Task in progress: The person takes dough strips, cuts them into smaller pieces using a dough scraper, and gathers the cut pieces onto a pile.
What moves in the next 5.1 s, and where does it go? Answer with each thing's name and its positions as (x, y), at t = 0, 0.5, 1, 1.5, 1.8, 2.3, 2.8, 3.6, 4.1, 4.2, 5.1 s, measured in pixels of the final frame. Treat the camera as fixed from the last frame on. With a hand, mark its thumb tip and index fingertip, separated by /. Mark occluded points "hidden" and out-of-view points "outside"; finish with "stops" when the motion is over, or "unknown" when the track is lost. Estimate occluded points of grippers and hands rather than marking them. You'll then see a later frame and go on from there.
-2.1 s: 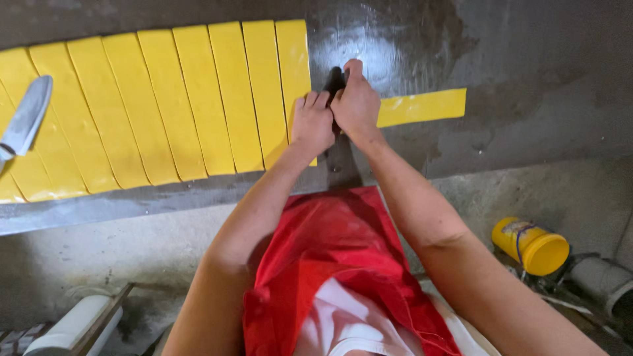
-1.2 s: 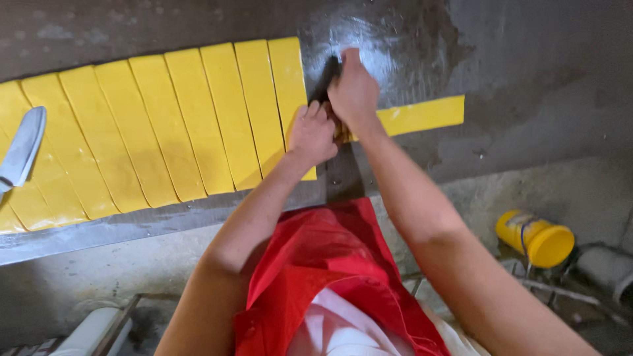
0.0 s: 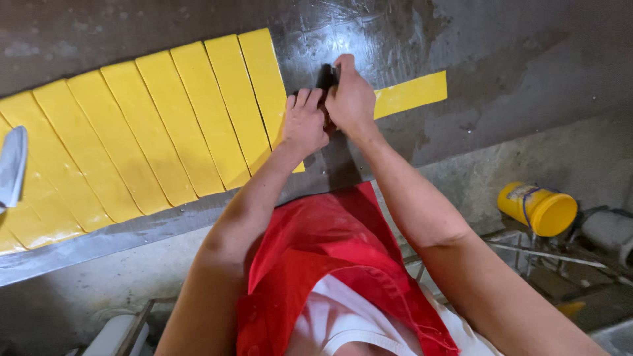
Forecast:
metal dough scraper with brown handle: (336, 91) (341, 84) (347, 70) (345, 56) (346, 88) (351, 78) (348, 63) (353, 64) (350, 63) (350, 48) (364, 79)
yellow dough strip: (392, 99) (397, 97) (404, 99) (401, 104) (401, 101) (403, 102) (402, 109) (409, 104) (408, 105) (411, 108) (417, 101)
left hand: (328, 129)/(322, 118) (329, 128)/(330, 105) (337, 130)/(334, 107) (335, 132)/(334, 105) (336, 128)/(337, 104) (334, 132)/(333, 115) (340, 137)/(336, 115) (340, 134)/(341, 99) (343, 131)/(340, 107) (341, 137)/(338, 114) (346, 131)/(348, 109)
right hand: (338, 87)/(341, 65) (339, 81)/(342, 59) (344, 64)/(347, 40) (339, 55)/(345, 33) (345, 84)/(347, 62) (347, 72)/(351, 46) (346, 55)/(353, 35) (348, 58)/(351, 34) (346, 54)/(352, 35) (347, 38)/(349, 17) (359, 79)/(362, 54)

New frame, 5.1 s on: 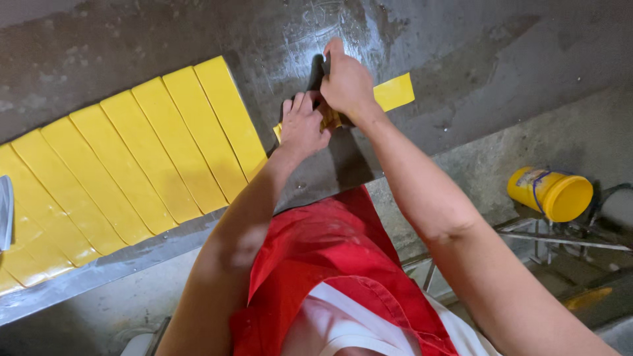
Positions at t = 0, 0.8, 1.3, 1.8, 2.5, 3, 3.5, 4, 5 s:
metal dough scraper with brown handle: (329, 79) (332, 73) (321, 42) (363, 39) (363, 39) (363, 39) (408, 90) (406, 154) (233, 136)
yellow dough strip: (384, 96) (387, 93) (389, 98) (396, 99) (396, 99) (396, 99) (386, 146) (340, 178) (288, 153)
row of cut yellow dough pieces: (309, 125) (305, 123) (311, 121) (313, 123) outside outside hidden hidden hidden
left hand: (326, 131)/(326, 109) (330, 127)/(330, 101) (336, 127)/(329, 96) (309, 130)/(307, 109) outside (316, 151)/(300, 130) (344, 122)/(331, 119) (294, 141)/(277, 134) (280, 138)/(272, 130)
right hand: (332, 77)/(332, 52) (335, 74)/(334, 48) (323, 45)/(322, 17) (330, 126)/(321, 100) outside (372, 48)/(387, 25) (383, 64)/(376, 52) (385, 114)/(378, 106) (272, 110)/(273, 87)

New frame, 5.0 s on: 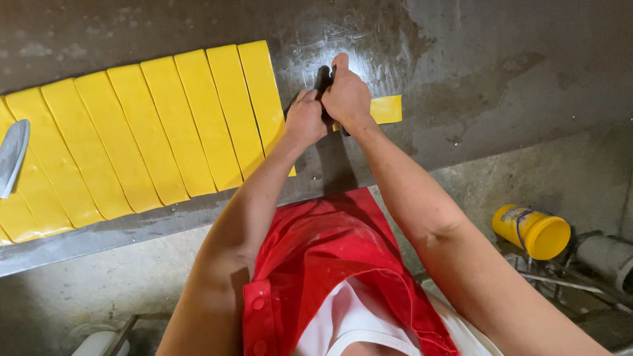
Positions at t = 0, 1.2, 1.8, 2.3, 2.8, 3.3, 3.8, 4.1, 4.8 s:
metal dough scraper with brown handle: (331, 87) (362, 52) (368, 43) (373, 74) (376, 80) (377, 75) (376, 46) (378, 82) (383, 79)
yellow dough strip: (376, 111) (381, 113) (383, 108) (413, 102) (418, 100) (418, 95) (388, 106) (416, 96) (381, 110)
left hand: (333, 117)/(327, 109) (341, 129)/(343, 109) (344, 136)/(341, 115) (351, 125)/(347, 112) (348, 128)/(351, 106) (351, 124)/(351, 106) (350, 126)/(348, 102) (354, 122)/(354, 104) (356, 121)/(354, 105)
right hand: (333, 88)/(339, 67) (356, 53)/(361, 33) (355, 45)/(361, 25) (361, 83)/(367, 61) (364, 85)/(369, 64) (364, 79)/(368, 57) (362, 53)/(369, 33) (366, 80)/(371, 59) (370, 80)/(375, 58)

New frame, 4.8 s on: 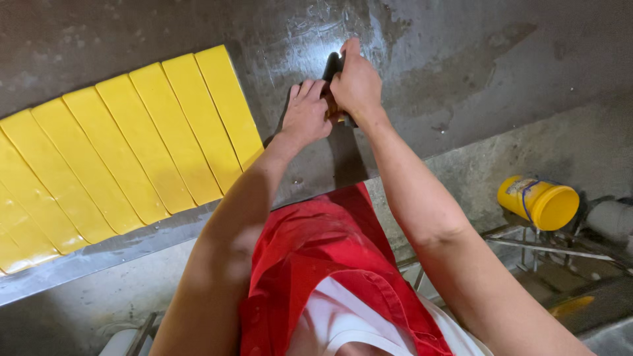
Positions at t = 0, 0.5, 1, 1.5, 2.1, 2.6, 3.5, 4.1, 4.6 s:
metal dough scraper with brown handle: (341, 84) (342, 67) (339, 50) (345, 81) (352, 77) (348, 36) (362, 41) (433, 26) (433, 26)
yellow dough strip: (342, 118) (351, 116) (350, 112) (345, 118) (341, 109) (357, 109) (371, 112) (414, 92) (414, 92)
row of cut yellow dough pieces: hidden hidden hidden hidden hidden (334, 111) (345, 115) (352, 108) outside
left hand: (334, 118)/(331, 101) (336, 121)/(336, 94) (335, 130)/(332, 105) (341, 118)/(336, 99) (336, 123)/(339, 100) (342, 124)/(339, 103) (350, 122)/(354, 95) (340, 114)/(342, 94) outside
right hand: (345, 74)/(347, 51) (345, 63)/(348, 38) (339, 42)/(345, 22) (346, 76)/(350, 51) (350, 67)/(355, 43) (347, 31)/(354, 10) (358, 39)/(362, 14) (368, 112)/(361, 90) outside

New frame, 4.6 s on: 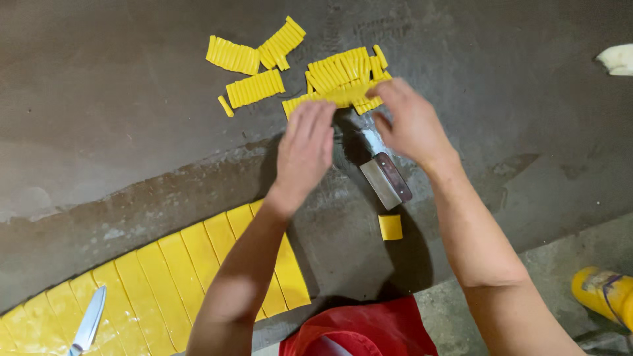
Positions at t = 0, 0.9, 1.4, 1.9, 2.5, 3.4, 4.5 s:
metal dough scraper with brown handle: (386, 181) (386, 181) (339, 208) (321, 227) (258, 235) (265, 232) (260, 233)
yellow dough strip: (391, 227) (351, 228) (326, 265) (293, 241) (304, 242) (306, 234) hidden
row of cut yellow dough pieces: (344, 95) (303, 51) hidden hidden hidden hidden hidden
left hand: (328, 137)/(330, 110) (348, 227)/(338, 223) (325, 269)/(313, 259) (287, 249)/(272, 229) (300, 251)/(286, 228) (301, 247)/(291, 229) (301, 242)/(291, 226)
right hand: (378, 125)/(370, 110) (413, 215)/(413, 199) (340, 199)/(349, 174) (322, 204)/(323, 196) (282, 221)/(273, 201) (290, 215)/(282, 196) (286, 213)/(275, 193)

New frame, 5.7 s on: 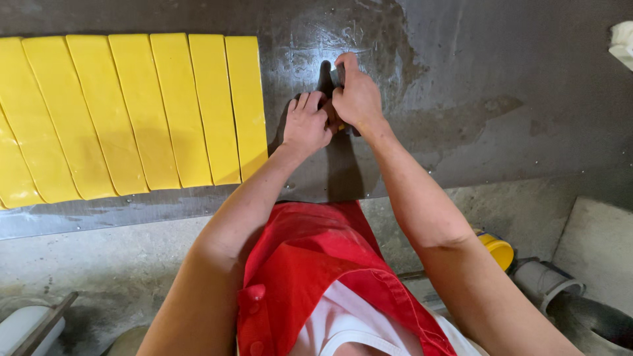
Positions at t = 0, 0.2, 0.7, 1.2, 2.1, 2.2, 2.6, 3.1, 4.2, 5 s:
metal dough scraper with brown handle: (341, 94) (341, 91) (341, 92) (342, 56) (327, 65) (335, 58) (410, 104) (408, 136) (415, 137) (444, 115)
yellow dough strip: (339, 127) (337, 128) hidden hidden (344, 111) (344, 111) (344, 111) (344, 111) (344, 111) (366, 73)
small bunch of yellow dough sticks: hidden hidden hidden (339, 114) (339, 119) (340, 121) (342, 134) (369, 121) outside outside
left hand: (334, 125)/(330, 110) (330, 126)/(328, 113) (328, 126)/(324, 118) (336, 123)/(334, 94) (332, 122)/(332, 102) (339, 122)/(334, 111) (319, 140)/(312, 125) (348, 124)/(354, 108) (377, 27)/(399, 8) (313, 158)/(310, 145)
right hand: (342, 89)/(342, 62) (343, 90)/(342, 61) (341, 91)/(342, 63) (347, 65)/(345, 37) (333, 70)/(332, 43) (339, 54)/(339, 27) (411, 93)/(424, 72) (412, 127)/(426, 111) (422, 129)/(436, 117) (385, 81)/(387, 82)

